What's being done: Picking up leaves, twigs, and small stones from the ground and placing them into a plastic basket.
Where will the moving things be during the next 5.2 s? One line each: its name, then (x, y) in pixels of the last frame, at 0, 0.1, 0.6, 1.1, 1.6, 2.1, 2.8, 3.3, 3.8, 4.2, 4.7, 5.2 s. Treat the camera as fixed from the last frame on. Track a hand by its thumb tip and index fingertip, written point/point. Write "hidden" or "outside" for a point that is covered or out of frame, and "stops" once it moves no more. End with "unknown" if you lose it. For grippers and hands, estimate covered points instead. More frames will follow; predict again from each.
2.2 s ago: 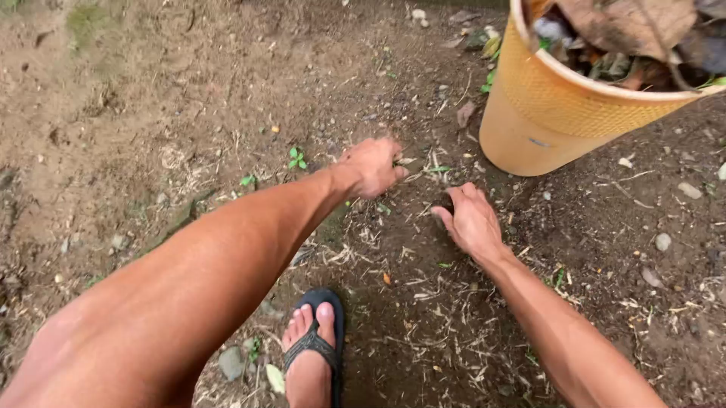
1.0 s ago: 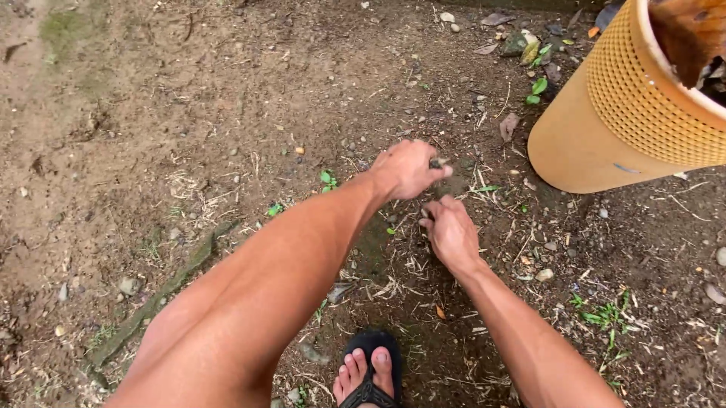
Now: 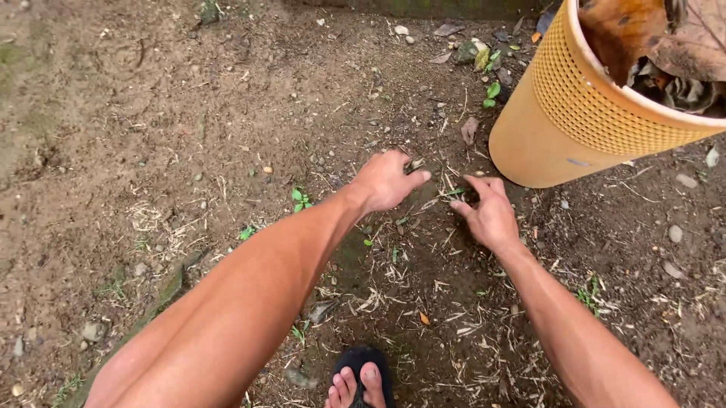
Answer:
handful of twigs and leaf scraps: (412, 165) (402, 169) (422, 186) (402, 139) (413, 163) (409, 174) (403, 150) (405, 168) (395, 173) (381, 176) (350, 173) (373, 145)
left hand: (427, 175)/(410, 183) (418, 180)/(398, 166) (435, 197)/(416, 197) (414, 143)/(395, 148) (426, 173)/(409, 171) (428, 180)/(409, 202) (420, 158)/(402, 172) (426, 176)/(399, 187) (411, 184)/(380, 194) (395, 187)/(375, 186) (366, 181)/(342, 197) (386, 152)/(367, 160)
right hand: (454, 204)/(465, 177) (448, 204)/(454, 186) (423, 227)/(419, 224) (420, 220)/(422, 200) (405, 261)/(410, 234) (415, 205)/(416, 200) (438, 316)/(442, 306) (386, 282)/(377, 268) (374, 290)/(370, 284) (358, 320)/(330, 313) (352, 316)/(351, 313) (333, 216)/(333, 215)

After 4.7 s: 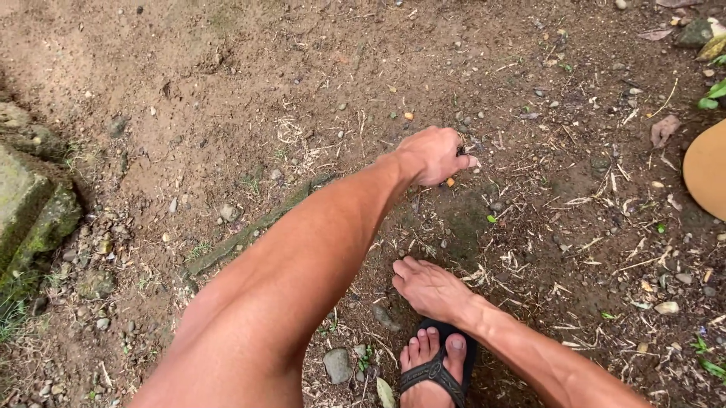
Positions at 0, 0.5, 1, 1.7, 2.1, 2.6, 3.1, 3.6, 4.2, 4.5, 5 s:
handful of twigs and leaf scraps: (461, 150) (495, 127) (476, 110) (403, 84) (382, 87) (377, 101) (370, 101) (361, 98) stops
small green seedling: (423, 151) (423, 151) (423, 151) (423, 151) (428, 119) hidden hidden hidden hidden hidden hidden
left hand: (475, 164)/(442, 172) (508, 138)/(482, 141) (486, 121)/(462, 129) (422, 87)/(402, 87) (401, 89)/(383, 95) (397, 103)/(374, 93) (385, 107)/(366, 112) (375, 105)/(360, 99) (370, 107)/(354, 101) (373, 107)/(357, 117) (369, 106)/(354, 104)
right hand: (410, 291)/(410, 287) (424, 189)/(423, 188) (443, 185)/(449, 173) (422, 147)/(428, 123) (441, 136)/(436, 133) (436, 112)/(432, 108) (412, 143)/(407, 142) (386, 151)/(387, 148) (376, 147)/(380, 149) (350, 191)/(351, 166) (380, 187)/(373, 185)

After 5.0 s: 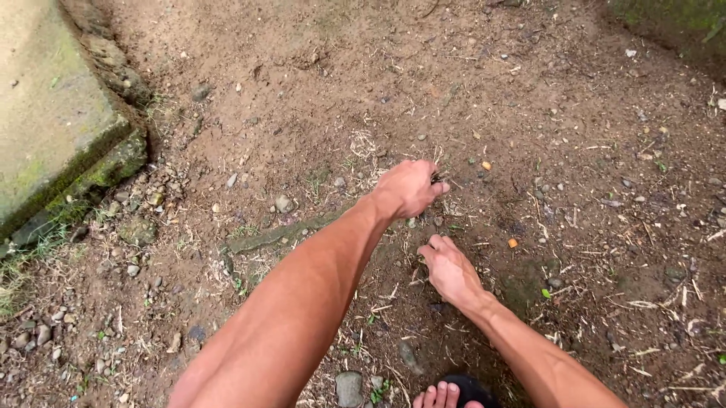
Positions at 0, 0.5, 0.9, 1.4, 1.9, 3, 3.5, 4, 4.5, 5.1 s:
handful of twigs and leaf scraps: (437, 177) (442, 179) (488, 191) (644, 277) outside outside hidden hidden hidden hidden
left hand: (449, 188)/(431, 178) (456, 189)/(440, 173) (501, 206)/(478, 197) (683, 280)/(629, 274) unknown
right hand: (433, 259)/(426, 254) (424, 245)/(416, 238) (482, 238)/(488, 233) (637, 302)/(645, 285) outside outside outside unknown

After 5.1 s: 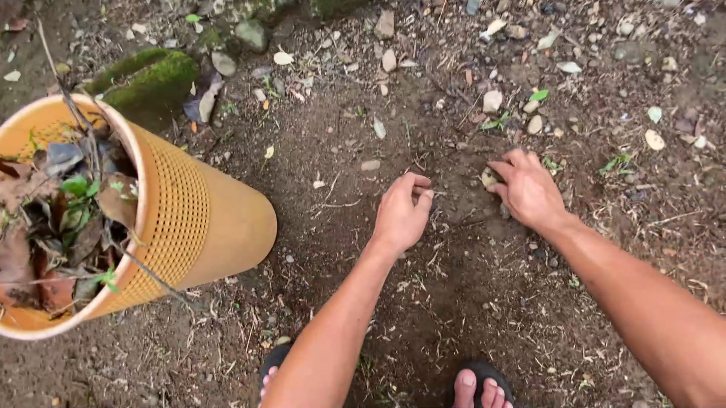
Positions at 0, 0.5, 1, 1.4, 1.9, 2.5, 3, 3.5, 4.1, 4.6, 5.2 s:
handful of weeds and small leaves: hidden hidden hidden (487, 229) (456, 232) (453, 230) (457, 188) (446, 170) (446, 187) (486, 208) (483, 204)
left hand: (429, 194)/(426, 186) (412, 250)/(400, 237) (455, 230)/(452, 222) (483, 206)/(496, 214) (453, 212)/(466, 220) (454, 211)/(462, 213) (461, 165)/(468, 177) (446, 149)/(454, 159) (446, 169)/(454, 174) (478, 189)/(487, 207) (484, 183)/(493, 196)
right hand: (491, 187)/(492, 163) (540, 203)/(540, 181) (546, 207)/(539, 206) (495, 230)/(500, 230) (535, 189)/(538, 175) (516, 197)/(518, 195) (502, 172)/(496, 167) (515, 128)/(516, 128) (518, 123)/(519, 124) (498, 208)/(500, 198) (553, 173)/(553, 178)

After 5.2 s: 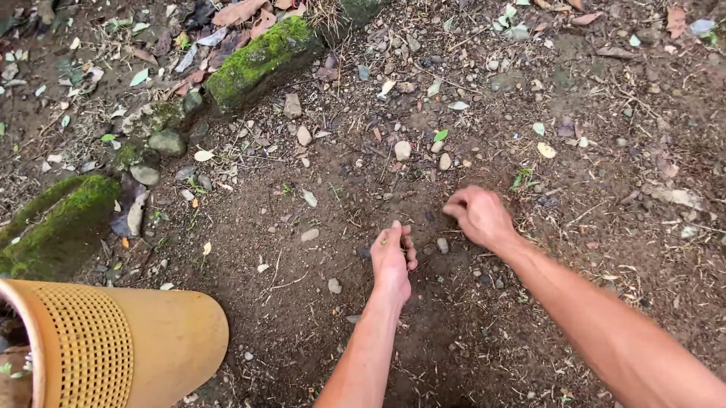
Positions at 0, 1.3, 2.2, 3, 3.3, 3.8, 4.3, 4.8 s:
handful of weeds and small leaves: (402, 244) (445, 258) (536, 243) (542, 244) (539, 242) (529, 225) (490, 237) (493, 242)
long dry beige leaf: (675, 196) (675, 196) (675, 196) (675, 196) (681, 201) (659, 166) (627, 194) hidden
dark brown dry leaf: hidden outside outside (688, 227) stops
left hand: (397, 224)/(409, 234) (434, 239)/(449, 244) (537, 214)/(544, 231) (545, 217)/(554, 232) (540, 216)/(548, 229) (527, 198)/(535, 212) (486, 210)/(496, 221) (488, 214)/(499, 232)
right hand: (453, 202)/(457, 205) (453, 271)/(447, 260) outside (693, 216)/(700, 214) (693, 201)/(696, 198) (665, 172)/(675, 167) (640, 186)/(637, 182) (493, 247)/(488, 238)

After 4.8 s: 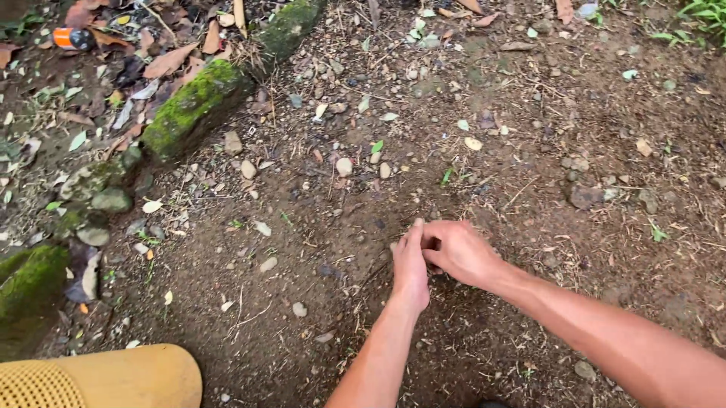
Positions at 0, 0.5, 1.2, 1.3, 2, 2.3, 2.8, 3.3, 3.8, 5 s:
handful of weeds and small leaves: (424, 247) (373, 262) (341, 268) (317, 273) (271, 227) (285, 203) (328, 176) (327, 167) (330, 167) (322, 181)
pale grey-green leaf: (364, 103) (364, 103) (364, 103) (364, 103) (364, 103) (364, 103) (364, 103) (364, 103) (345, 119) hidden
left hand: (414, 222)/(428, 236) (359, 239)/(372, 253) (338, 248)/(353, 259) (315, 247)/(333, 261) (263, 212)/(274, 206) (284, 188)/(294, 184) (329, 161)/(338, 165) (319, 154)/(333, 164) (322, 153)/(336, 162) (310, 168)/(322, 176)
right hand: (422, 253)/(418, 244) (465, 169)/(460, 162) (350, 274)/(354, 264) (330, 284)/(330, 273) (365, 170)/(373, 168) (386, 140)/(395, 135) (355, 147)/(358, 149) (375, 99)/(382, 87) (352, 130)/(354, 131) (359, 121)/(362, 117)

